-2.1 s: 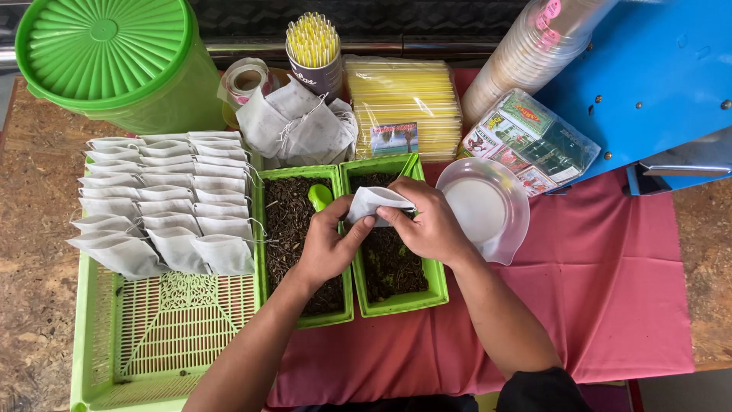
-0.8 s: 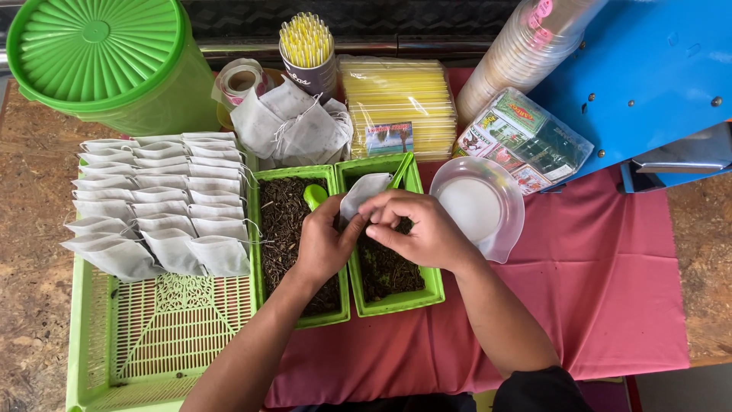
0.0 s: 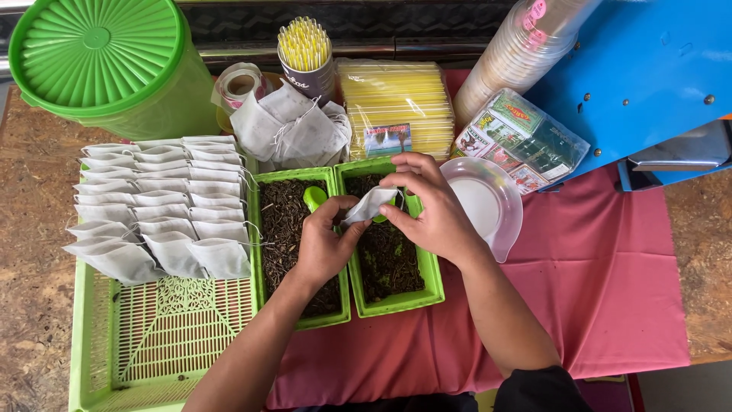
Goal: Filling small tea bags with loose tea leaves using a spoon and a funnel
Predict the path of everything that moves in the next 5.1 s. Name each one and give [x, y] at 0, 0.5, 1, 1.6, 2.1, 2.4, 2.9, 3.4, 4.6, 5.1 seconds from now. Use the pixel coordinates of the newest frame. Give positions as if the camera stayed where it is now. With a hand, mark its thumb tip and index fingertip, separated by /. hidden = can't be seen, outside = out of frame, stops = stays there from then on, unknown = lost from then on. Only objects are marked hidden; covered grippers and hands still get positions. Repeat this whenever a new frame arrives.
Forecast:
white filled tea bag: [369, 205] [365, 204] [371, 206] [373, 207] [375, 205] [381, 194] [401, 204] [401, 192] [461, 213] [464, 214]
left hand: [366, 219]/[358, 207] [363, 216]/[358, 201] [368, 222]/[363, 210] [373, 225]/[369, 214] [373, 225]/[368, 217] [379, 220]/[372, 212] [403, 220]/[395, 224] [397, 208]/[395, 205] [452, 223]/[450, 216] [458, 231]/[455, 213]
right hand: [384, 206]/[384, 187] [383, 212]/[378, 198] [378, 215]/[373, 207] [384, 218]/[383, 214] [386, 215]/[383, 207] [396, 201]/[407, 156] [437, 184]/[443, 169] [435, 228]/[420, 219] [477, 258]/[490, 250] [477, 258]/[489, 246]

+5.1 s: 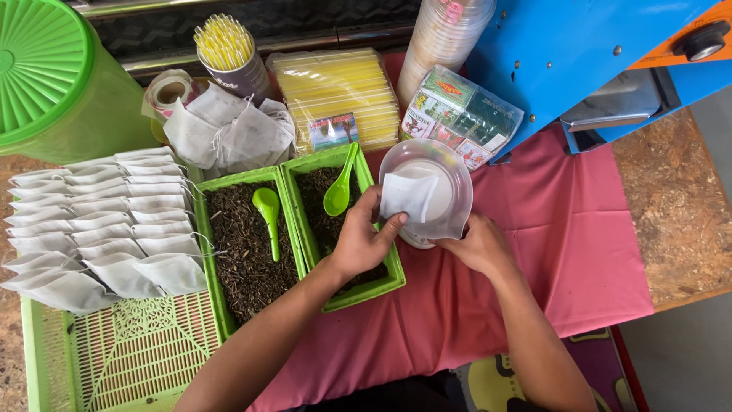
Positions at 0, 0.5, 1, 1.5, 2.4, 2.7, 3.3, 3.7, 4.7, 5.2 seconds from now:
white filled tea bag: [407, 196] [401, 194] [400, 195] [398, 180] [414, 160] [420, 158] [412, 160] [411, 160] [395, 150] [395, 150]
left hand: [404, 213]/[399, 196] [401, 217]/[396, 200] [401, 216]/[394, 201] [402, 205]/[394, 190] [413, 172]/[406, 162] [412, 168]/[403, 163] [405, 164]/[397, 162] [399, 159]/[392, 170] [316, 210]/[315, 195] [313, 215]/[311, 198]
right hand: [431, 238]/[443, 224] [433, 240]/[447, 228] [434, 239]/[445, 229] [479, 215]/[477, 205] [421, 172]/[429, 159] [427, 163]/[430, 156] [426, 164]/[425, 155] [427, 159]/[430, 150] [318, 203]/[313, 202] [298, 207]/[308, 203]

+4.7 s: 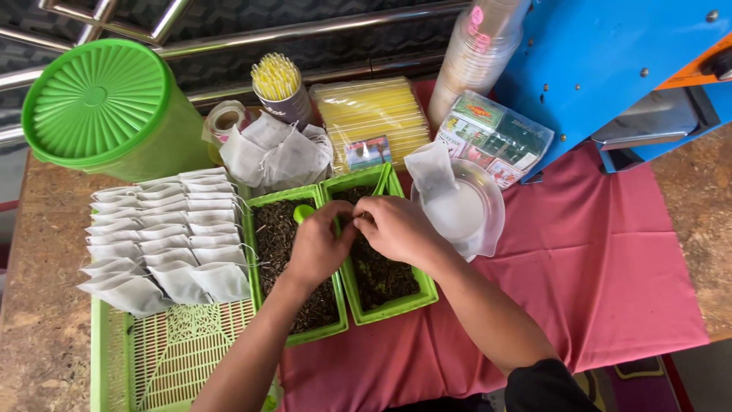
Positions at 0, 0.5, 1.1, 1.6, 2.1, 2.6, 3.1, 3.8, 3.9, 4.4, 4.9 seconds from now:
white filled tea bag: [431, 171] [431, 171] [431, 171] [431, 171] [431, 171] [431, 171] [431, 171] [427, 160] [427, 159] [434, 169] [333, 195]
left hand: [355, 226]/[355, 212] [352, 231]/[351, 214] [355, 227]/[354, 212] [348, 231]/[357, 213] [350, 215]/[350, 212] [351, 222]/[349, 222] [347, 224]/[347, 218] [417, 184]/[415, 176] [421, 176]/[422, 171] [407, 177]/[420, 179] [313, 214]/[284, 189]
right hand: [360, 219]/[354, 218] [340, 222]/[348, 219] [342, 228]/[338, 222] [351, 235]/[347, 224] [362, 214]/[353, 209] [349, 216]/[348, 214] [350, 216]/[348, 216] [436, 179]/[434, 174] [438, 177]/[434, 171] [428, 187]/[435, 140] [350, 195]/[346, 188]

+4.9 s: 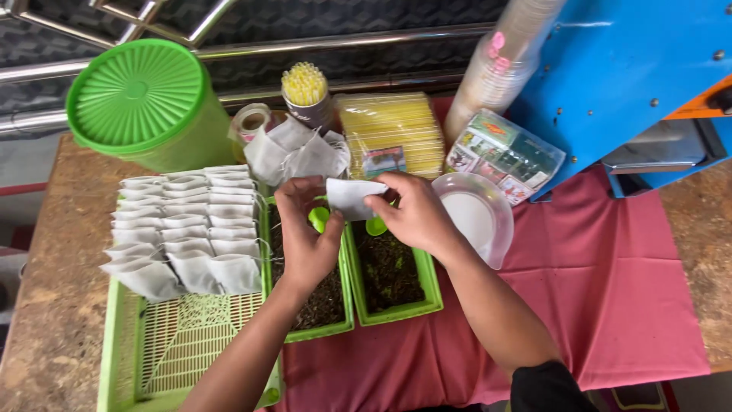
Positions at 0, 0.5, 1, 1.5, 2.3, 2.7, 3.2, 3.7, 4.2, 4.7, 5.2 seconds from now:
white filled tea bag: [353, 197] [246, 234] [201, 251] [187, 287] [185, 280] [199, 280] [194, 278] stops
left hand: [334, 212]/[310, 186] [239, 252]/[234, 236] [217, 293]/[208, 287] [200, 314]/[196, 334] [219, 314]/[220, 313] [197, 306]/[202, 303] [191, 292]/[191, 318] [178, 287]/[202, 294] [180, 294]/[207, 291] [193, 267]/[201, 263] [318, 201]/[310, 185]
right hand: [370, 198]/[367, 191] [255, 228]/[255, 232] [213, 250]/[204, 247] [198, 282]/[190, 279] [197, 299]/[194, 291] [211, 348]/[225, 336] [216, 329]/[219, 334] [216, 324]/[214, 330] [200, 313]/[209, 316] [202, 290]/[214, 288] [319, 185]/[318, 183]

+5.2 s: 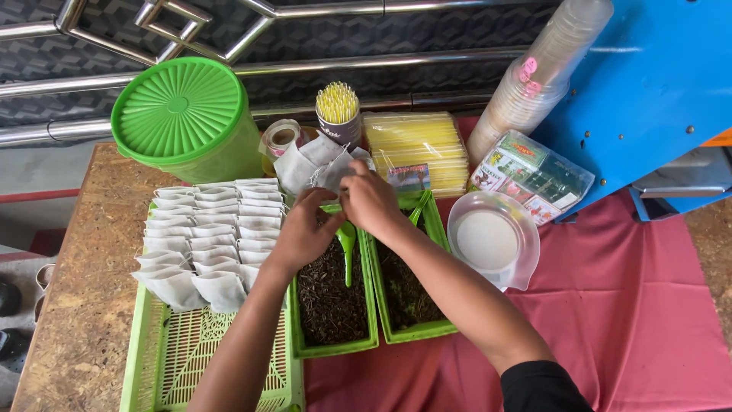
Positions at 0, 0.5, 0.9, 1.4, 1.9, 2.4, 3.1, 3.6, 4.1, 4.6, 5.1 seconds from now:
white empty tea bag: [335, 173] [336, 176] [359, 177] [368, 241] [375, 236] [366, 243] [367, 236] [368, 247] [370, 252] [376, 229] [365, 242]
left hand: [346, 213]/[337, 198] [349, 199]/[341, 184] [350, 215]/[313, 179] [356, 235]/[329, 199] [337, 229]/[351, 217] [352, 232]/[347, 243] [349, 230]/[348, 240] [357, 234]/[363, 236] [365, 239]/[363, 244] [349, 233]/[334, 205] [381, 259]/[356, 212]
right hand: [345, 198]/[344, 196] [351, 186]/[348, 183] [371, 191]/[366, 185] [387, 266]/[385, 236] [391, 221]/[383, 216] [378, 238]/[371, 222] [377, 231]/[364, 214] [373, 239]/[366, 219] [371, 247]/[367, 237] [384, 224]/[387, 234] [369, 255]/[359, 233]

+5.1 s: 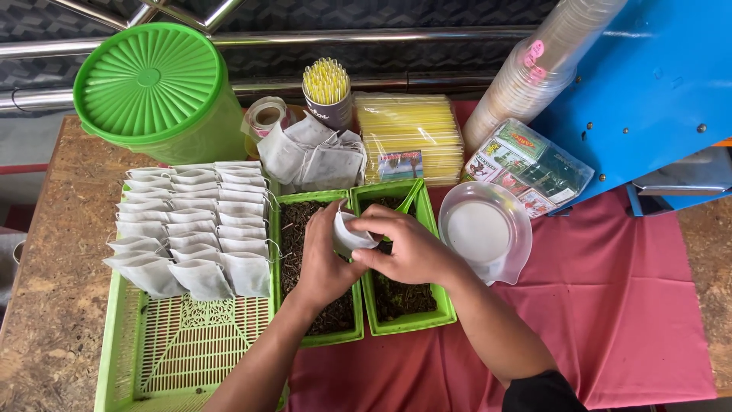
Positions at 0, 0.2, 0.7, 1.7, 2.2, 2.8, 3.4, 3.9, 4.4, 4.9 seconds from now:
white empty tea bag: [352, 233] [349, 236] [356, 247] [356, 245] [320, 223] [363, 251] [366, 253] [361, 246] stops
green plastic spoon: [404, 205] [404, 205] [404, 205] [404, 205] [404, 205] [391, 223] [383, 222] [406, 299] [384, 242] [387, 294]
left hand: [369, 252]/[343, 202] [363, 250]/[354, 218] [365, 267]/[364, 243] [363, 263]/[363, 220] [332, 235]/[329, 220] [366, 263]/[368, 240] [365, 269]/[369, 249] [360, 264]/[366, 244] stops
right hand: [356, 251]/[345, 227] [358, 254]/[341, 229] [381, 261]/[350, 258] [363, 261]/[358, 268] [392, 230]/[378, 218] [413, 205]/[407, 210] [405, 214]/[407, 214] [422, 281]/[421, 282] [404, 230]/[405, 231] [401, 276]/[409, 281]

